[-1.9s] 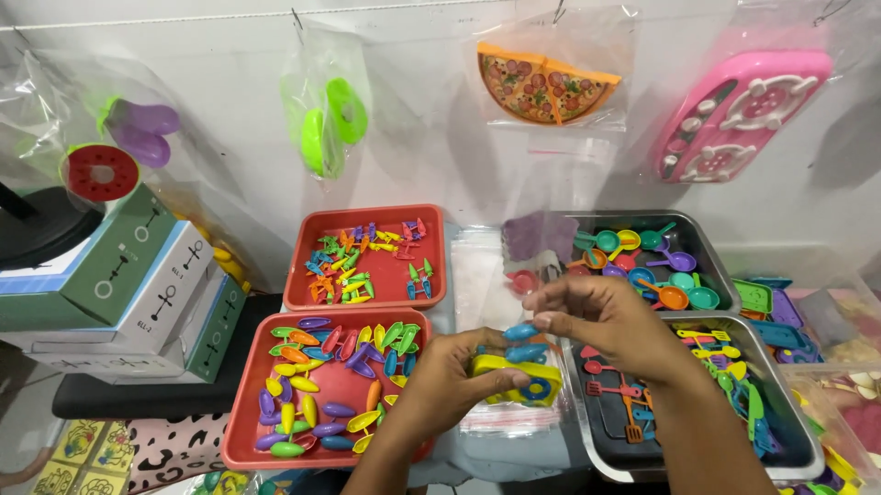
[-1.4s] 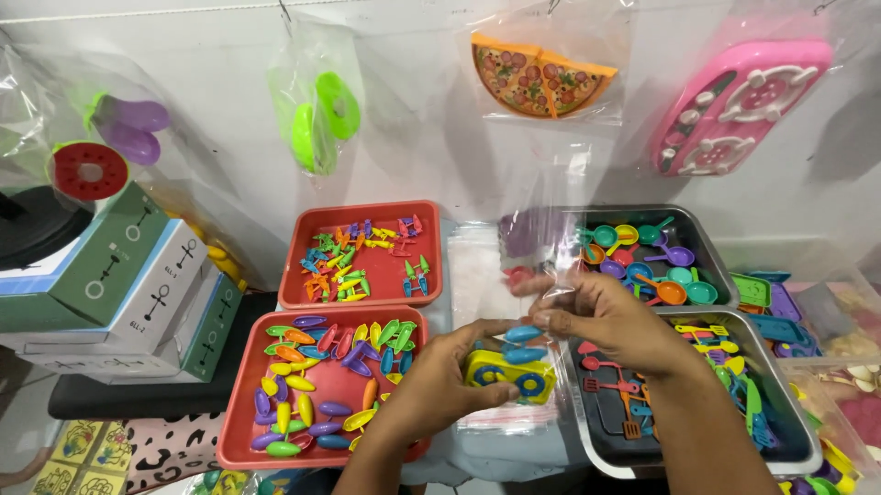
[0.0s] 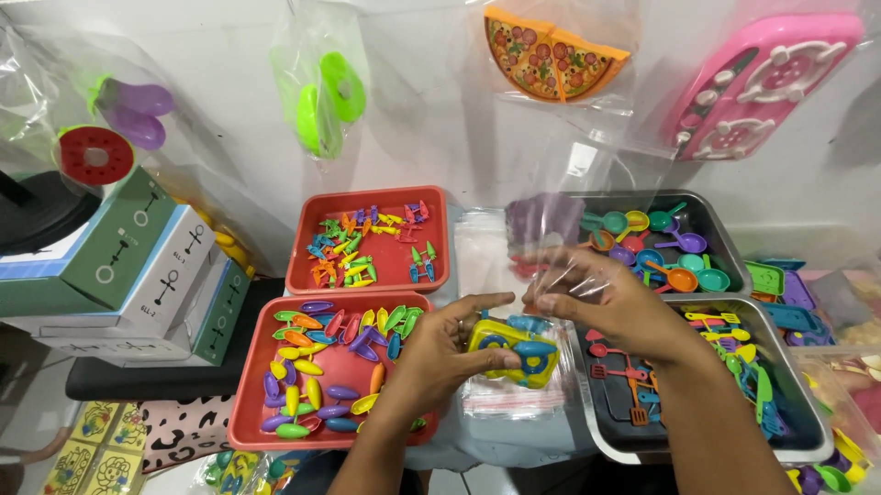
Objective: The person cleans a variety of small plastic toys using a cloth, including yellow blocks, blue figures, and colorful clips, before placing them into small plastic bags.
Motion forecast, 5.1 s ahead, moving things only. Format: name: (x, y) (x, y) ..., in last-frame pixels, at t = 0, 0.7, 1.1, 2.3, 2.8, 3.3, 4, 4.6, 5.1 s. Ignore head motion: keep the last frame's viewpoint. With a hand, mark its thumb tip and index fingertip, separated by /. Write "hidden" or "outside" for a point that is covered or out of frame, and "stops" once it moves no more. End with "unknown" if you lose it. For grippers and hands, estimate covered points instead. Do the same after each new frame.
clear plastic bag: (551, 254) (550, 228) (536, 240) (529, 236) (483, 281) (489, 317) (487, 311) (498, 311) (548, 339)
yellow toy stove with blue burners: (513, 353) (533, 329) (514, 323) (515, 311) (486, 354) (486, 389) (485, 386) (483, 391) (520, 398)
small blue oval toy: (524, 325) (540, 299) (530, 298) (529, 309) (513, 341) (494, 379) (491, 376) (490, 383) (496, 403)
small blue oval toy: (533, 349) (554, 324) (532, 317) (535, 326) (520, 356) (503, 391) (503, 389) (501, 396) (505, 415)
red toy pot: (524, 265) (524, 265) (524, 265) (524, 265) (524, 265) (524, 265) (524, 265) (536, 236) (611, 355)
orange toy pan: hidden hidden hidden hidden hidden (535, 319) (535, 312) (518, 319) (518, 317)
left hand: (515, 364)/(516, 301) (524, 337)/(521, 283) (525, 328)/(514, 306) (493, 305)/(507, 301) (486, 304)/(506, 291) (472, 291)/(488, 273) (468, 287)/(479, 272) (477, 297)/(486, 274) (530, 366)/(545, 350)
right hand: (540, 305)/(520, 262) (558, 279)/(548, 249) (538, 321)/(527, 257) (546, 286)/(529, 268) (516, 363)/(502, 341) (534, 342)/(519, 317) (555, 304)/(556, 290) (554, 241)/(559, 233) (610, 335)/(604, 330)

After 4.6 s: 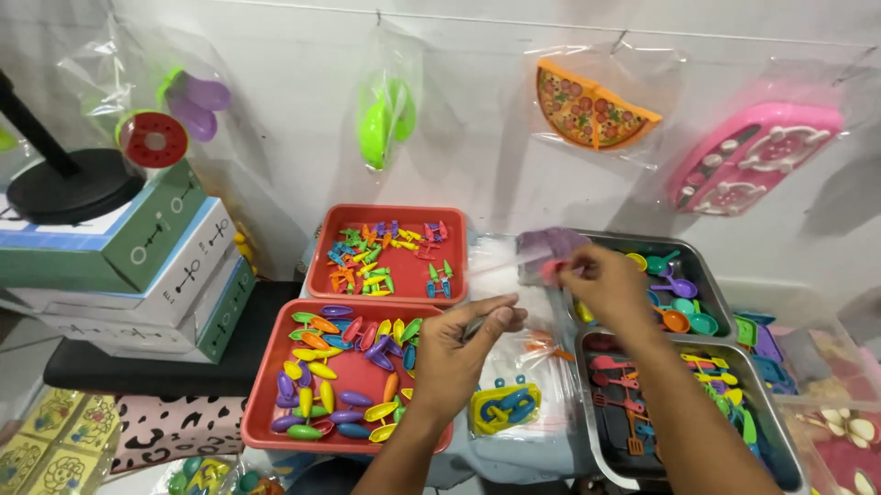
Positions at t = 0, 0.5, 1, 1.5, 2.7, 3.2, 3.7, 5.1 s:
clear plastic bag: (512, 337) (573, 362) (541, 373) (536, 381) (539, 388) (536, 388) (516, 369) (561, 325)
yellow toy stove with blue burners: (505, 407) (549, 412) (511, 459) (515, 460) (521, 462) (523, 463) (514, 441) (535, 378)
small blue oval toy: (512, 400) (516, 419) (520, 438) (525, 458) (529, 462) (525, 449) (522, 437) hidden
small blue oval toy: (522, 412) (525, 431) (528, 450) (531, 469) (536, 473) (533, 461) (530, 448) (550, 384)
red toy pot: (555, 271) (653, 368) (608, 333) (588, 293) (571, 326) (550, 344) (509, 316) (543, 344)
left hand: (507, 318)/(514, 299) (561, 382)/(573, 370) (531, 344)/(541, 340) (536, 357)/(542, 343) (545, 359)/(551, 347) (544, 365)/(548, 338) (479, 297)/(502, 282) (536, 375)/(533, 343)
right hand: (564, 279)/(568, 272) (627, 364)/(622, 359) (598, 335)/(591, 321) (580, 310)/(596, 298) (557, 345)/(565, 333) (545, 353)/(541, 356) (536, 337)/(527, 329) (640, 304)/(619, 262)

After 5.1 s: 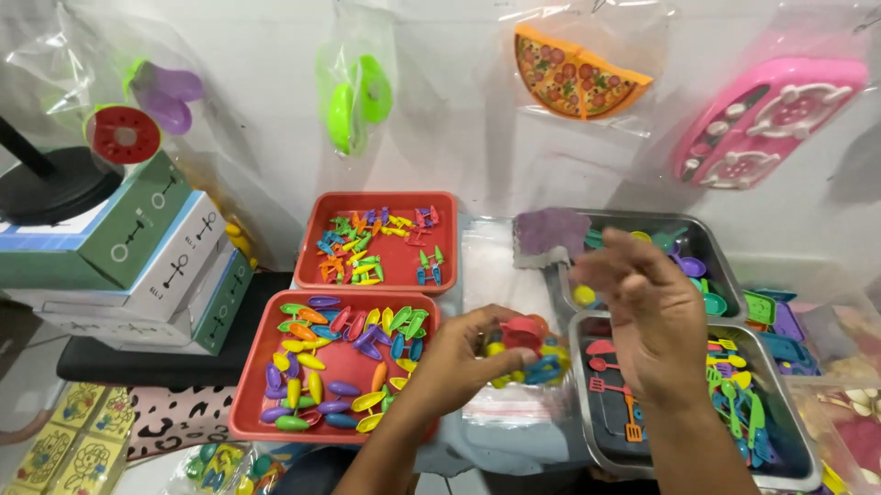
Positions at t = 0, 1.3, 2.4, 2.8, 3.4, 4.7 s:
clear plastic bag: (551, 309) (550, 253) (608, 292) (586, 300) (552, 267) (527, 312)
yellow toy stove with blue burners: (527, 364) (492, 338) (522, 354) (529, 366) (533, 358) (550, 330)
small blue oval toy: (542, 370) (504, 352) (532, 375) (541, 382) (546, 365) hidden
red toy pot: (523, 333) (483, 314) (522, 344) (522, 345) (509, 322) (510, 315)
orange toy pan: hidden (596, 247) (678, 273) (571, 341) (552, 330) (542, 320)
left hand: (527, 362)/(525, 328) (508, 343)/(501, 313) (538, 371)/(531, 342) (543, 378)/(540, 345) (517, 340)/(520, 297) (487, 306)/(484, 294)
right hand: (630, 285)/(610, 240) (631, 267)/(631, 249) (726, 280)/(749, 256) (697, 285)/(733, 227) (556, 323)/(547, 312) (575, 308)/(572, 293)

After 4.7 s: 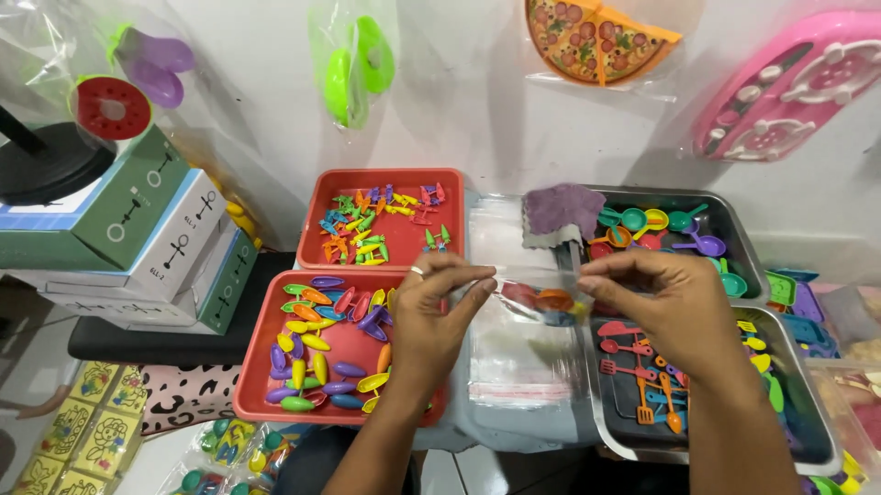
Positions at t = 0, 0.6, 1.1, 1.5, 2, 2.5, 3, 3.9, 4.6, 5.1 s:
clear plastic bag: (537, 292) (561, 312) (511, 271) (519, 273) (480, 305) (470, 305) (487, 289) (538, 272) (543, 279) (453, 285)
yellow toy stove with blue burners: (562, 311) (574, 351) (524, 303) (530, 313) (486, 345) (491, 339) (503, 322) (573, 299) (573, 306) (478, 307)
small blue oval toy: hidden (581, 346) (526, 290) (540, 291) (529, 294) (519, 298) (508, 301) (574, 286) (573, 294) hidden
small blue oval toy: hidden (596, 363) (543, 311) (552, 317) (542, 317) (531, 317) (521, 317) (593, 299) (592, 308) hidden
red toy pot: (519, 294) (537, 318) (477, 268) (494, 262) (470, 301) (473, 291) (473, 276) (531, 278) (531, 284) (436, 293)
orange toy pan: (553, 300) (586, 318) (523, 258) (539, 255) (528, 258) (518, 260) (507, 263) (565, 251) (564, 258) (474, 269)
left hand: (494, 286)/(490, 272) (556, 371)/(554, 317) (504, 310)/(509, 293) (481, 299)/(478, 259) (424, 294)/(503, 253) (477, 303)/(514, 259) (483, 301)/(497, 266) (437, 257)/(441, 242) (477, 276)/(456, 247) (485, 326)/(477, 289)
right hand: (589, 287)/(586, 271) (621, 268)/(621, 260) (618, 273)/(563, 236) (557, 306)/(543, 248) (442, 368)/(463, 254) (455, 368)/(461, 254) (537, 316)/(519, 280) (598, 287)/(584, 249) (596, 296)/(583, 255) (564, 291)/(568, 230)

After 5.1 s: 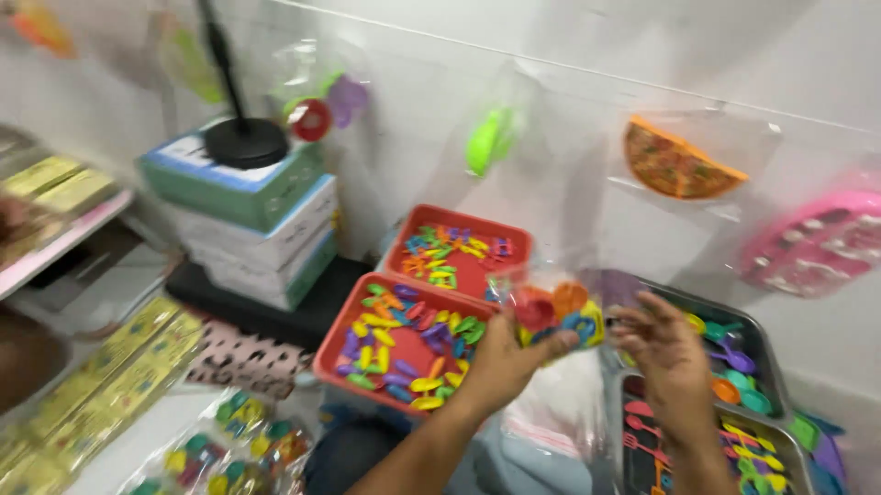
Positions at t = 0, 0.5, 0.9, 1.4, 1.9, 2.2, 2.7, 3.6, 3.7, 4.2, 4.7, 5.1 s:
clear plastic bag: (548, 305) (78, 485) outside outside (212, 493) (175, 475) (166, 464) hidden hidden hidden hidden hidden
yellow toy stove with blue burners: (564, 327) (108, 493) outside outside (225, 494) (189, 480) (179, 470) hidden hidden hidden hidden hidden
red toy pot: (533, 308) outside outside outside (195, 491) (164, 477) (152, 465) hidden hidden hidden hidden hidden
orange toy pan: (569, 297) (77, 462) outside outside (212, 473) (180, 461) (168, 451) hidden hidden hidden hidden hidden
left hand: (570, 341)/(564, 315) outside/(96, 488) outside outside (219, 489)/outside (188, 477)/(167, 485) (180, 468)/(124, 476) (409, 358)/(383, 295) (446, 344)/(425, 279) (496, 384)/(502, 324) (570, 393)/(572, 330) (636, 374)/(624, 325)
right hand: (626, 344)/(639, 297) outside/(385, 488) (382, 489)/(383, 474) (406, 494)/(405, 494) (420, 494)/outside outside/(459, 494) outside/(448, 480) (621, 388)/(640, 321) (705, 394)/(736, 334) (740, 427)/(748, 408) (777, 459)/(805, 464) (698, 405)/(719, 358)

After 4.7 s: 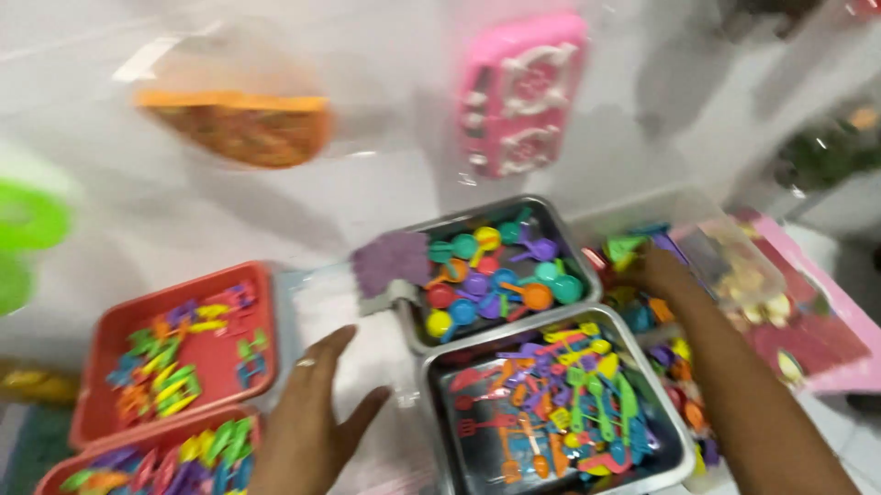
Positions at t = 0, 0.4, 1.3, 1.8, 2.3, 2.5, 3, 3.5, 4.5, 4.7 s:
yellow toy stove with orange burners: hidden (475, 300) (279, 400) (291, 392) (335, 399) (333, 395) (339, 405) (317, 402) (299, 410) (315, 403)
purple and grey cloth: (391, 268) (391, 268) (402, 267) (317, 419) (352, 453) (351, 456) (372, 435) (348, 452) (349, 457) (360, 440)
left hand: (383, 400)/(349, 335) (376, 392)/(369, 315) (250, 368)/(269, 322) (232, 384)/(313, 320) (274, 389)/(354, 326) (264, 396)/(360, 321) (297, 413)/(379, 338) (267, 389)/(346, 332) (245, 382)/(338, 336) (264, 382)/(355, 338)
right hand: (613, 280)/(633, 267) (496, 327)/(487, 272) (426, 253)/(429, 251) (361, 453)/(319, 420) (373, 483)/(352, 457) (379, 484)/(357, 459) (388, 467)/(383, 411) (375, 475)/(358, 437) (392, 480)/(358, 436) (404, 474)/(363, 424)

